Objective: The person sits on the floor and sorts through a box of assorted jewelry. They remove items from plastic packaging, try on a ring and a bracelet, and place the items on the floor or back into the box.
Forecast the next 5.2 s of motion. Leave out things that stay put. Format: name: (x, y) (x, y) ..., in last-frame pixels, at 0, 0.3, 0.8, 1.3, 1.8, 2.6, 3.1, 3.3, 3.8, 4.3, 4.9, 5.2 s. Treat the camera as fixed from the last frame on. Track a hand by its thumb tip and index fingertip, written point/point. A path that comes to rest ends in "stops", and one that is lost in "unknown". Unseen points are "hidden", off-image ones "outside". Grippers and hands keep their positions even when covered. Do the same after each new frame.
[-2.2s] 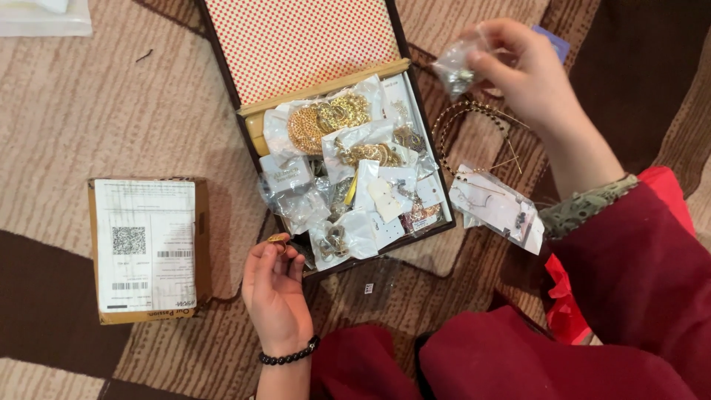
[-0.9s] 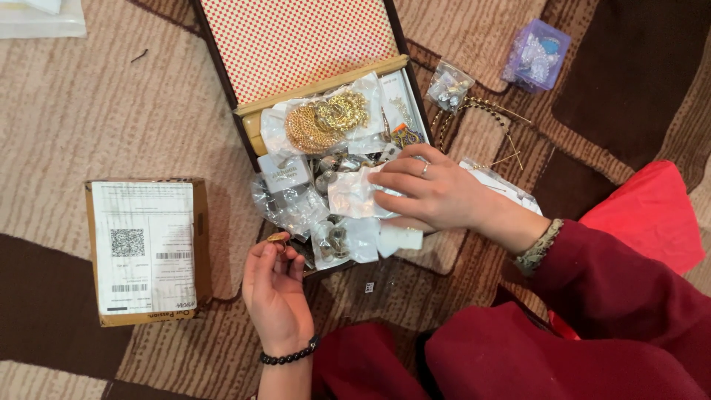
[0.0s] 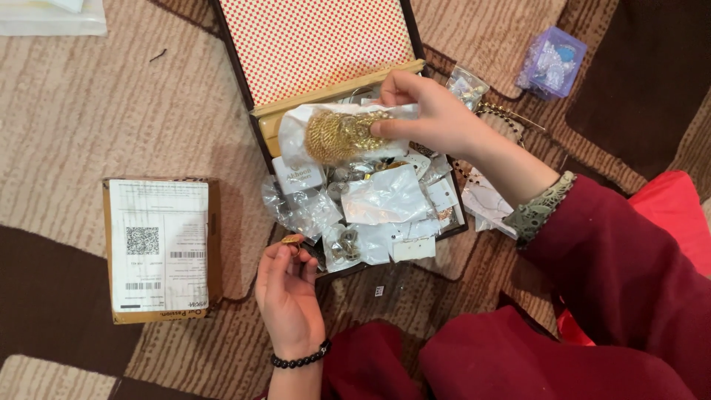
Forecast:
large packet of ornate gold jewelry: (342, 133) (444, 35) (481, 28) (473, 31) (479, 32) stops
clear packet with white necklace card: (384, 197) (384, 197) (384, 197) (384, 197) (384, 197) (461, 152) (484, 145) (493, 141) (544, 147) (552, 165) stops
gold pendant necklace: hidden hidden hidden hidden hidden (397, 177) (396, 178) (398, 177) (397, 179) (397, 179) (406, 149) (457, 113)
small square gold jewelry piece: (292, 239) (292, 238) (292, 238) (294, 236) (295, 233) (335, 234) (340, 232) (341, 232) (353, 235) (353, 246) (342, 249) (335, 254)
left hand: (283, 249)/(289, 248) (282, 249)/(289, 246) (282, 249)/(288, 248) (287, 248)/(291, 247) (287, 246)/(292, 245) (324, 248)/(329, 244) (330, 244)/(334, 242) (333, 243)/(335, 240) (346, 249)/(346, 246) (347, 255)/(351, 254) (333, 258)/(340, 257) (325, 265)/(329, 261)
right hand: (376, 128)/(397, 116) (460, 36)/(469, 13) (513, 38)/(522, 38) (494, 55)/(510, 25) (383, 211)/(375, 185) (474, 144)/(466, 113) (502, 141)/(496, 111) (514, 137)/(509, 109) (565, 150)/(567, 124) (416, 204)/(413, 162) (410, 162)/(402, 144) (458, 128)/(449, 109)

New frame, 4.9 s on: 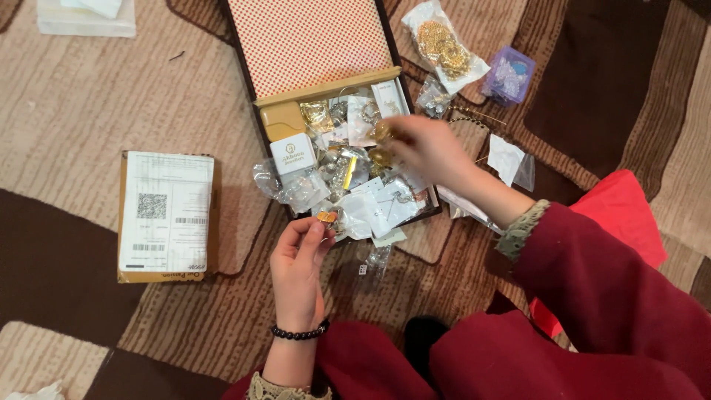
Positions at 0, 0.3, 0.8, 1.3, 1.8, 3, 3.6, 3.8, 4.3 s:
gold pendant necklace: (383, 136) (424, 104) (444, 147) (432, 156) hidden (465, 267) (457, 315) (458, 314) (461, 309)
small square gold jewelry piece: (327, 217) (320, 219) (278, 226) (301, 213) hidden (405, 282) stops
left hand: (318, 223)/(324, 224) (311, 227)/(315, 226) (279, 234)/(274, 232) (293, 220)/(293, 218) (387, 271)/(387, 276) (409, 290)/(406, 289) (443, 309)/(445, 303) (486, 341)/(491, 337) (397, 259)/(381, 244)
right hand: (387, 147)/(380, 133) (425, 115)/(418, 102) (436, 126)/(429, 132) (414, 149)/(401, 148) (387, 160)/(392, 149) (479, 263)/(472, 262) (451, 300)/(439, 305) (448, 292)/(434, 296) (448, 282)/(441, 301)

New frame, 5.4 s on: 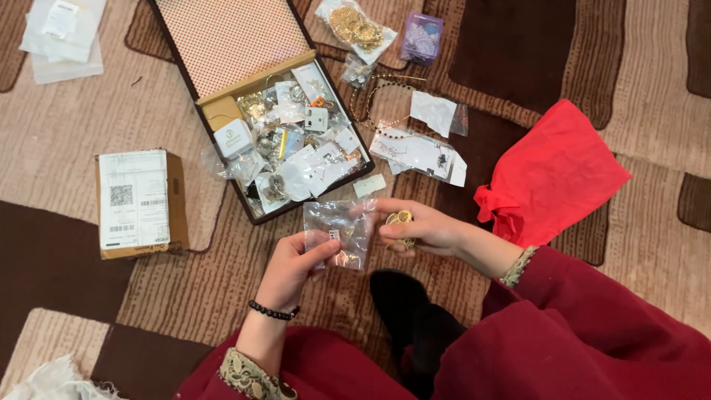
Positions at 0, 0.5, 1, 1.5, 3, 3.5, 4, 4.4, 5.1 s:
gold pendant necklace: (400, 226) (395, 217) (390, 216) (373, 224) (382, 207) (324, 253) (321, 246) (289, 255) (313, 230)
clear plastic bag with tiny sticker: (337, 233) (334, 225) (348, 253) (327, 266) (352, 248) (329, 251) (324, 244) (299, 252) (317, 219)
left hand: (338, 243)/(338, 248) (338, 234)/(338, 236) (281, 221)/(339, 209) (334, 250)/(336, 243) (370, 283)/(371, 225) (366, 276)/(354, 218) (344, 277)/(354, 216) (340, 281)/(334, 203) (345, 230)/(353, 207)
right hand: (383, 233)/(357, 212) (376, 227)/(371, 223) (361, 238)/(357, 232) (342, 247)/(340, 240) (372, 231)/(371, 216) (356, 251)/(335, 244) (379, 213)/(329, 213) (360, 236)/(316, 228) (361, 206)/(358, 193)

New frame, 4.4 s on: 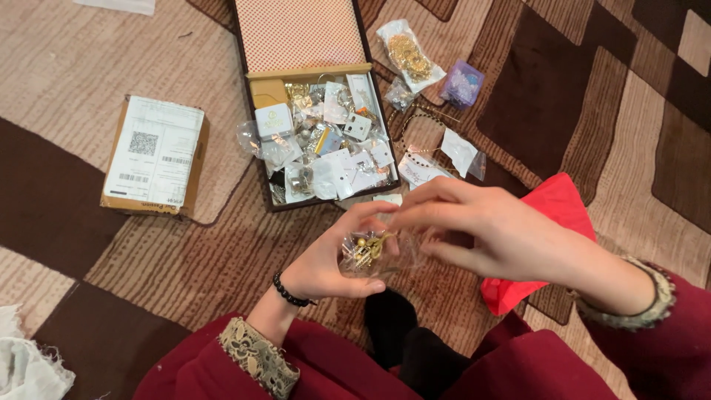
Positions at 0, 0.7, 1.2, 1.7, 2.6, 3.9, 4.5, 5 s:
gold pendant necklace: (369, 248) (383, 229) (384, 234) (382, 233) (377, 233) (301, 241) stops
clear plastic bag with tiny sticker: (377, 247) (386, 220) (381, 220) (379, 213) (379, 227) (304, 236) stops
frosted zip bag with label: hidden hidden hidden hidden hidden outside outside (107, 79)
frosted zip bag with white label: (118, 6) (118, 6) (118, 6) (118, 6) (118, 6) (118, 6) outside (134, 93)
left hand: (387, 285)/(395, 210) (386, 238)/(394, 218) (371, 217)/(395, 211) (368, 214)/(371, 223) (364, 226)/(359, 227) (176, 136)/(215, 129) (143, 124)/(193, 120) (213, 113)/(199, 109)
right hand: (424, 247)/(388, 229) (425, 218)/(425, 206) (406, 202)/(411, 206) (402, 211)/(404, 204) (392, 218)/(393, 214) (196, 68)/(190, 57) (174, 12)/(176, 13) (226, 109)/(228, 103)

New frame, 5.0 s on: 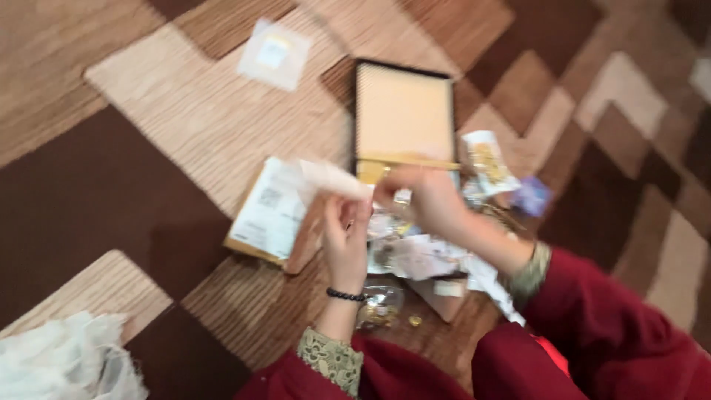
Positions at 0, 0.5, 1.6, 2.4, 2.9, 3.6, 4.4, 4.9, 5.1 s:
frosted zip bag with label: (325, 180) (431, 327) (435, 307) (445, 311) (442, 305) (434, 296) (437, 298) (435, 298) (420, 310)
frosted zip bag with white label: (322, 181) hidden (307, 330) stops
left hand: (364, 201)/(346, 190) (399, 306)/(409, 306) (408, 313)/(405, 324) (415, 319)/(418, 300) (403, 308)/(405, 328) (402, 309)/(402, 289) (401, 308)/(406, 292) (401, 311)/(405, 311) (400, 315)/(400, 320)
right hand: (378, 202)/(381, 198) (426, 342)/(436, 325) (423, 325)/(420, 306) (420, 328)/(420, 299) (421, 323)/(418, 301) (424, 317)/(417, 307) (426, 315)/(420, 309) (423, 314)/(427, 317) (418, 320)/(425, 322)

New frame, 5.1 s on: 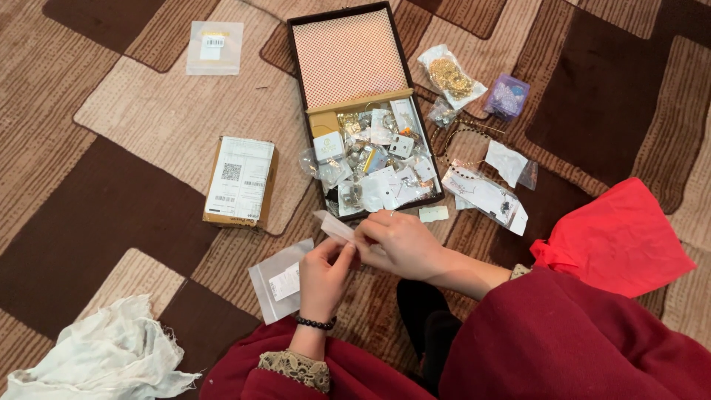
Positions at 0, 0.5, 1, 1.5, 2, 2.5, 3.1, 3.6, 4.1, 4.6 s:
frosted zip bag with label: (337, 228) (331, 231) (345, 229) (357, 217) (339, 242) (343, 235) stops
white card of dark stud earrings: (401, 146) (401, 146) (401, 146) (401, 146) (401, 146) (429, 105) (446, 103) (427, 134) (411, 156) (411, 156)
left hand: (351, 245)/(356, 251) (356, 244)/(353, 252) (329, 247)/(324, 262) (336, 240)/(335, 238) (331, 242)/(334, 229) (328, 233)/(336, 219) (328, 234)/(335, 218) (331, 235)/(335, 219) stops
right hand: (358, 242)/(366, 243) (348, 250)/(365, 250) (373, 220)/(385, 227) (390, 219)/(385, 207) (396, 153)/(403, 147) (434, 107)/(432, 105) (446, 88)/(443, 88) (423, 128)/(415, 129) (400, 122)/(397, 125) (383, 112)/(389, 109)

